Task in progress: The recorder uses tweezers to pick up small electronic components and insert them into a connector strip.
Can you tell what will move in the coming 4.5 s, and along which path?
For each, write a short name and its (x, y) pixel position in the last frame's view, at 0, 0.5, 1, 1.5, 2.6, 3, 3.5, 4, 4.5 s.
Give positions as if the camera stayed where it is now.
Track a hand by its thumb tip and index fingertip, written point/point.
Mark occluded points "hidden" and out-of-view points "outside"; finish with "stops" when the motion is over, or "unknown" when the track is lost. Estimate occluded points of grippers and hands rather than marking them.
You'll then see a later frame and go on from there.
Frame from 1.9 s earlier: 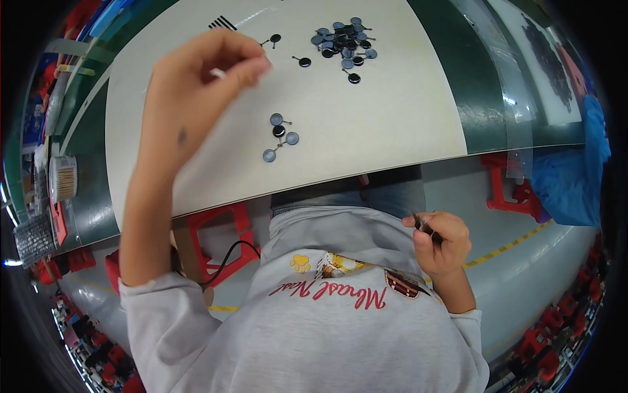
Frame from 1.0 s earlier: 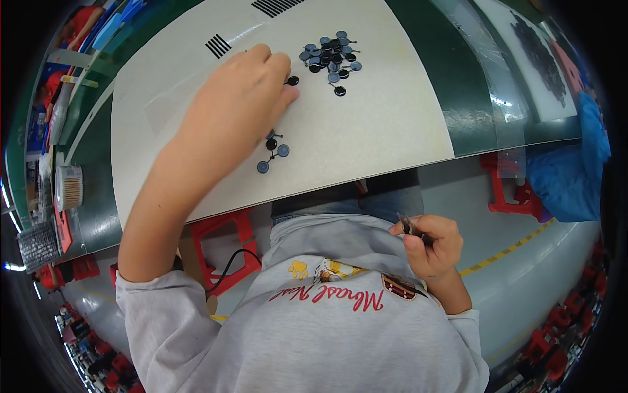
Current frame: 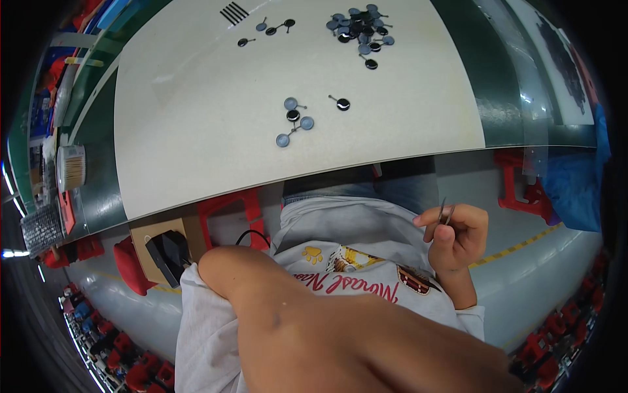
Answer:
metal tweezers: (444, 218) (444, 218) (431, 218) (416, 223) (391, 198) (392, 198) (392, 201) (394, 193) (396, 206)
blue-grey and black disc component with tail: (283, 140) (283, 140) (290, 142) (299, 144) hidden hidden hidden hidden hidden
blue-grey and black disc component with tail: (307, 123) (307, 123) (283, 101) stops
left hand: (320, 375)/(302, 309) (294, 156)/(279, 140) (262, 127)/(265, 118) (302, 150)/(315, 131) (347, 186)/(354, 176) (346, 183)/(352, 173) (343, 173)/(357, 172) (349, 176)/(359, 162) (341, 171)/(347, 160)
right hand: (435, 232)/(445, 212) (432, 230)/(443, 211) (425, 239)/(437, 211) (412, 238)/(425, 212) (397, 220)/(406, 204) (398, 222)/(406, 204) (400, 217)/(403, 205) (392, 215)/(408, 197) (399, 206)/(398, 192)

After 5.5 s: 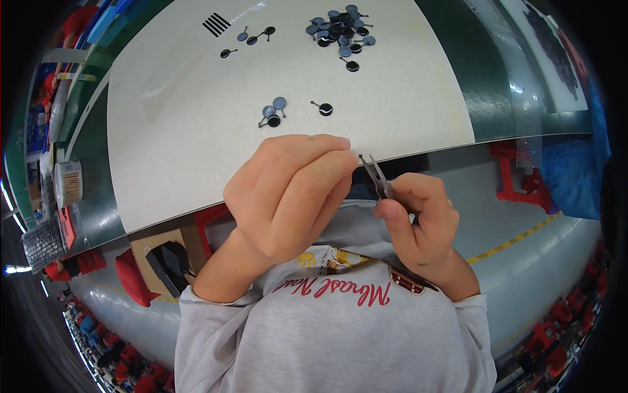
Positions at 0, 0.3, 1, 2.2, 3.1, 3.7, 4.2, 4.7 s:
metal tweezers: (383, 187) (380, 196) (387, 198) hidden (390, 199) (371, 195) (371, 190) (371, 189)
blue-grey and black disc component with tail: (357, 156) (313, 122) (221, 65) stops
blue-grey and black disc component with tail: (274, 121) (274, 121) hidden hidden (267, 113) (278, 118) (287, 122) (307, 145)
blue-grey and black disc component with tail: (269, 111) (269, 111) (269, 111) (261, 146) (277, 112) (312, 121) (306, 96) (306, 96)
blue-grey disc component with tail: (280, 102) (280, 102) (280, 102) (271, 153) hidden hidden (314, 91) (314, 91)
left hand: (327, 153)/(338, 151) (242, 84)/(241, 71) (280, 142)/(271, 129) (240, 142)/(239, 134) (269, 123)/(271, 110) (288, 118)/(311, 108) (301, 121)/(300, 88) (319, 148)/(312, 134)
right hand: (384, 202)/(399, 188) (389, 202)/(380, 201) (395, 203)/(391, 196) unknown

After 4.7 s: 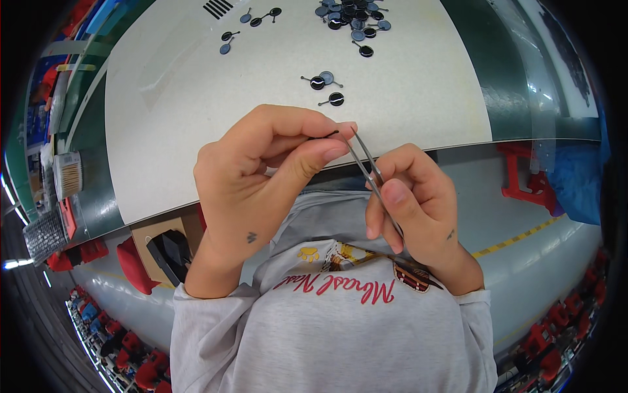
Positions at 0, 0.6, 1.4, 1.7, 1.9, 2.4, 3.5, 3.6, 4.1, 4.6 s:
metal tweezers: (384, 187) (384, 185) (384, 179) (384, 177) (394, 200) (401, 211) (401, 196) (388, 204) (399, 191) (401, 194)
blue-grey and black disc component with tail: (319, 139) (338, 141) (344, 136) (352, 142) (358, 146) (372, 156) (373, 156) (366, 157) (291, 90) (235, 50)
blue-grey and black disc component with tail: (317, 83) (317, 83) (317, 83) (317, 83) (317, 83) (317, 83) (317, 83) (317, 83) (317, 83) (298, 123)
blue-grey disc component with tail: (326, 78) (326, 78) (326, 78) (326, 78) (326, 78) (326, 78) (326, 78) (326, 78) (326, 78) (306, 118)
left hand: (330, 142)/(323, 125) (327, 144)/(321, 132) (326, 136)/(326, 127) (329, 137)/(336, 132) (331, 137)/(341, 133) (338, 148)/(350, 146) (340, 147)/(356, 148) (331, 143)/(344, 140) (243, 50)/(251, 35) (289, 153)/(284, 113)

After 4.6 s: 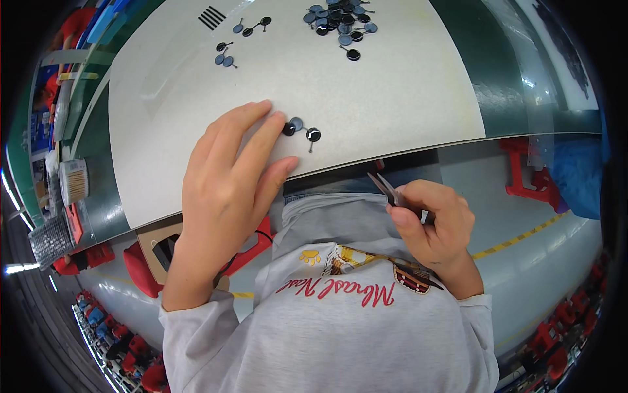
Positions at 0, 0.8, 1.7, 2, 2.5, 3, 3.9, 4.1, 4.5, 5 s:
metal tweezers: (392, 195) (385, 192) (420, 196) (387, 191) (347, 210) (370, 251) (361, 259) (365, 255) (373, 248) (361, 210)
blue-grey and black disc component with tail: (289, 129) (301, 115) hidden hidden (278, 170) (319, 231) (304, 237) (303, 237) (221, 109) (274, 157)
blue-grey disc component with tail: (296, 124) hidden (310, 109) stops
left hand: (284, 158)/(277, 120) (292, 126)/(299, 107) (269, 185)/(268, 163) (244, 168)/(245, 155) (277, 185)/(270, 166) (314, 232)/(304, 224) (307, 236)/(296, 232) (306, 234)/(293, 232) (221, 116)/(220, 105) (286, 164)/(286, 147)
right hand: (385, 207)/(406, 188) (379, 209)/(395, 190) (405, 232)/(398, 179) (378, 235)/(354, 187) (345, 227)/(359, 202) (376, 270)/(384, 245) (371, 272)/(373, 249) unknown

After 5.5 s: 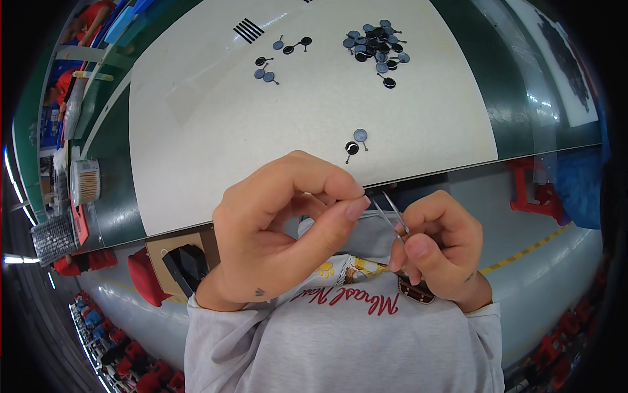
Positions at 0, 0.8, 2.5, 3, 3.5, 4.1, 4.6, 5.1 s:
metal tweezers: (401, 230) (402, 225) (402, 221) (408, 215) (403, 205) (428, 216) (427, 220) (428, 223)
blue-grey and black disc component with tail: (363, 195) hidden hidden hidden (382, 170) (361, 171) (283, 124) (269, 111)
left hand: (347, 203)/(341, 192) (343, 194)/(355, 194) (355, 197)/(356, 195) (356, 193)/(359, 189) (355, 186)/(364, 175) (348, 189)/(339, 168) (277, 134)/(275, 125) (259, 84)/(265, 74)
right hand: (413, 240)/(407, 231) (407, 238)/(405, 226) (417, 211)/(391, 239) (403, 233)/(409, 209) (419, 210)/(404, 208) (436, 203)/(420, 207) (433, 208)/(421, 209) (431, 206)/(419, 208)

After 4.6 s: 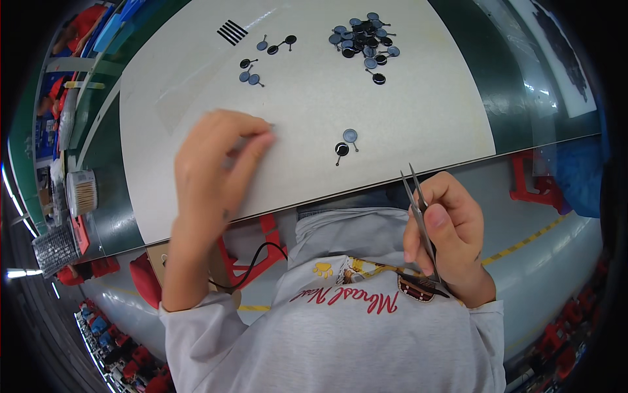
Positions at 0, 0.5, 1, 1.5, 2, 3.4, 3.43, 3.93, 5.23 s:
metal tweezers: (423, 221) (424, 224) (405, 224) (407, 218) (407, 224) (406, 224) (405, 228) (412, 251) (413, 222)
blue-grey and black disc component with tail: (254, 80) (254, 83) (356, 165) (373, 195) (371, 185) (369, 207) (369, 212) (375, 218) (389, 182)
blue-grey and black disc component with tail: (270, 128) (253, 117) (229, 102) stops
left hand: (265, 137)/(263, 128) (246, 86)/(251, 76) (347, 162)/(344, 155) (374, 199)/(342, 180) (373, 193)/(356, 169) (367, 210)/(361, 194) (366, 212)/(360, 197) (371, 231)/(375, 209) (378, 187)/(370, 176)
right hand: (429, 209)/(416, 210) (427, 207)/(415, 209) (422, 232)/(410, 223) (424, 231)/(413, 219) (414, 230)/(412, 219) (399, 245)/(418, 217) (399, 248)/(417, 219) (412, 218)/(397, 248) (407, 203)/(402, 203)

